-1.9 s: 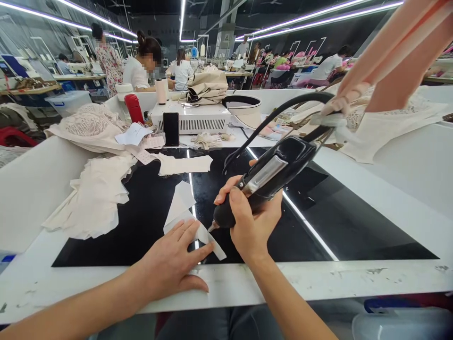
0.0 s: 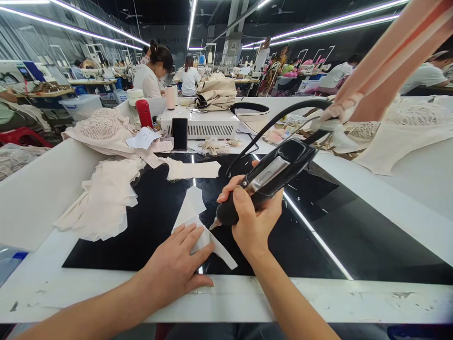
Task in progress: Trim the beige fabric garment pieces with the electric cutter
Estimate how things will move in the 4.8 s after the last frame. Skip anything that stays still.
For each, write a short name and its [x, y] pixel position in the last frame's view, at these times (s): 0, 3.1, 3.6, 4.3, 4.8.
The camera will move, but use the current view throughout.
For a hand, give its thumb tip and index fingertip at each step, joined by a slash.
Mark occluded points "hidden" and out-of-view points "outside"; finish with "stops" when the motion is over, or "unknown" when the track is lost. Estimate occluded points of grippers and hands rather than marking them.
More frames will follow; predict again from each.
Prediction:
black electric cutter: [269, 178] [301, 203] [310, 205] [299, 202] [295, 201]
beige fabric piece: [197, 226] [197, 231] [197, 231] [190, 231] [190, 233]
right hand: [229, 185]/[249, 179] [268, 205]/[278, 201] [272, 207]/[284, 201] [257, 210]/[267, 198] [252, 208]/[263, 195]

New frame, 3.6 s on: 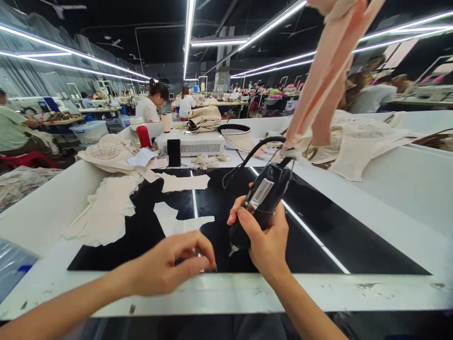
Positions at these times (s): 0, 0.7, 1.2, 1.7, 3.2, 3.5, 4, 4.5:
black electric cutter: [260, 201] [245, 197] [243, 196] [243, 197] [235, 191] [235, 191] [229, 188] [224, 186]
beige fabric piece: [178, 224] [180, 234] [180, 236] [166, 248] stops
left hand: [212, 263]/[212, 268] [174, 242]/[186, 240] [177, 247]/[185, 241] [196, 257]/[195, 265] [193, 262]/[201, 255] stops
right hand: [234, 204]/[245, 200] [217, 204]/[230, 197] [215, 203]/[228, 196] [214, 205]/[227, 196] [209, 199]/[220, 192] [207, 200]/[220, 190] [203, 196]/[216, 187] [199, 191]/[213, 185]

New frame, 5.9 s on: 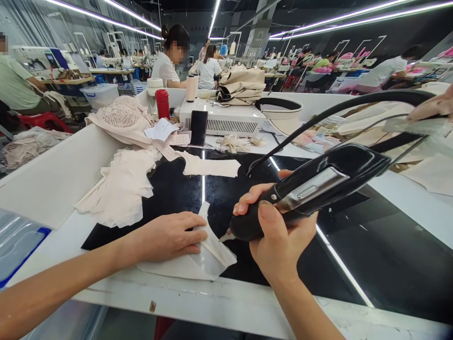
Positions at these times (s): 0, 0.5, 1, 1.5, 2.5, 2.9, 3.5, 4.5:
black electric cutter: [310, 192] [313, 190] [300, 182] [281, 175] [259, 163] [297, 161] outside outside
beige fabric piece: [197, 257] [198, 256] [199, 257] [200, 254] [202, 256] [199, 251] [194, 254] [208, 264]
left hand: [200, 247]/[204, 238] [202, 261]/[214, 238] [205, 264]/[214, 241] [207, 266]/[215, 242] [210, 266]/[219, 241] [207, 247]/[215, 224] [213, 224]/[210, 230] [212, 212]/[213, 204]
right hand: [256, 196]/[275, 179] [256, 197]/[275, 181] [249, 188]/[270, 178] [240, 183]/[259, 173] [230, 170]/[246, 161] [255, 165]/[268, 166] [359, 203]/[424, 191] [217, 225]/[216, 232]

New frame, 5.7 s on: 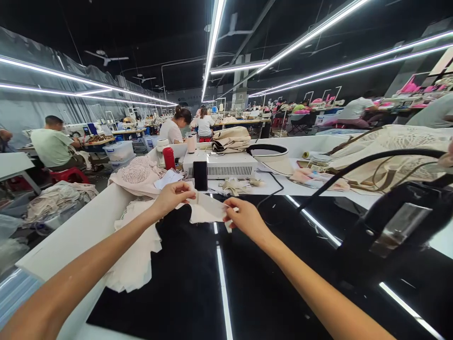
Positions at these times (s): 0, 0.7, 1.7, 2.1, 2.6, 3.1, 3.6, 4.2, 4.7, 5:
beige fabric piece: [207, 207] [212, 212] [217, 211] [216, 215] stops
beige fabric piece: hidden hidden hidden [133, 240] [137, 240] [187, 259] [201, 288] [198, 293] [200, 298] [195, 320]
left hand: [199, 193]/[191, 195] [187, 219]/[197, 223] [190, 212]/[193, 202] [137, 215]/[131, 220] [142, 226]/[136, 226] [187, 243]/[173, 244] [214, 259]/[194, 257] [214, 257]/[200, 268] [211, 260]/[195, 272] [216, 272]/[201, 285]
right hand: [228, 210]/[221, 211] [239, 215]/[231, 219] [235, 227]/[217, 219] [223, 241]/[207, 243] [224, 258]/[208, 262] [203, 269]/[199, 265] [230, 273]/[212, 294] [211, 327]/[217, 317] outside/[223, 331] outside

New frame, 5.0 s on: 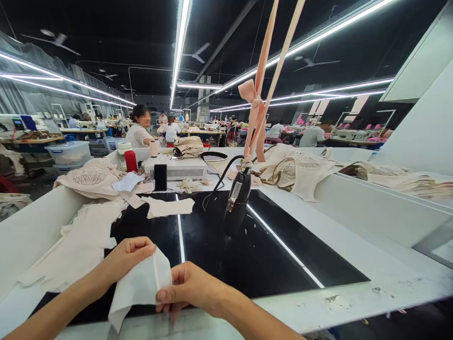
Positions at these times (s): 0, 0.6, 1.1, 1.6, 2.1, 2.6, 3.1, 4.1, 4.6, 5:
black electric cutter: [236, 201] [236, 201] [236, 201] [236, 201] [236, 201] [236, 201] [213, 198] [204, 195] stops
beige fabric piece: [142, 282] [154, 272] [142, 270] [152, 264] [160, 268] [174, 281] [171, 285] [168, 294] stops
left hand: [161, 244]/[152, 260] [145, 265]/[133, 278] [131, 279]/[124, 288] [171, 260]/[175, 266] [168, 263]/[177, 259] [180, 277]/[188, 274] [195, 273]/[192, 271] stops
right hand: [155, 302]/[159, 301] [177, 238]/[173, 246] [167, 263]/[168, 263] [180, 274]/[174, 276] [200, 275]/[194, 273] [238, 210]/[256, 193] [197, 201]/[216, 192] [197, 200]/[208, 189] stops

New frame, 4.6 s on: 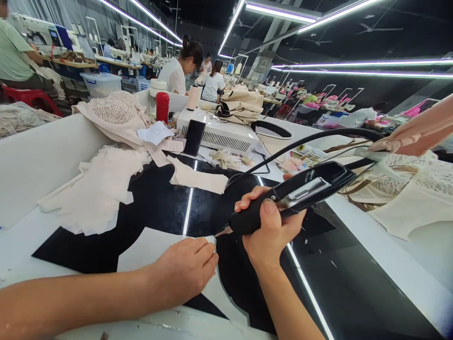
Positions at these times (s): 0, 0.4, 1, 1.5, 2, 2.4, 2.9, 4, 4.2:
black electric cutter: [294, 196] [291, 197] [291, 199] [304, 198] [297, 200] [292, 199] [289, 200] [279, 200] [274, 201]
beige fabric piece: [177, 267] [176, 267] [175, 269] [174, 268] [173, 268] [174, 269] [174, 269] [167, 262] [168, 256]
left hand: [211, 262]/[212, 261] [210, 262]/[211, 261] [207, 261]/[214, 256] [206, 259]/[212, 255] [207, 262]/[213, 255] [208, 263]/[214, 255] [208, 262]/[214, 254] [206, 257]/[212, 252] [209, 256]/[210, 250]
right hand: [260, 193]/[278, 185] [260, 195]/[278, 182] [253, 198]/[276, 185] [262, 196]/[282, 184] [254, 198]/[275, 186] [250, 199]/[271, 190] [247, 197]/[270, 188] [240, 198]/[253, 197] [240, 197]/[253, 197]

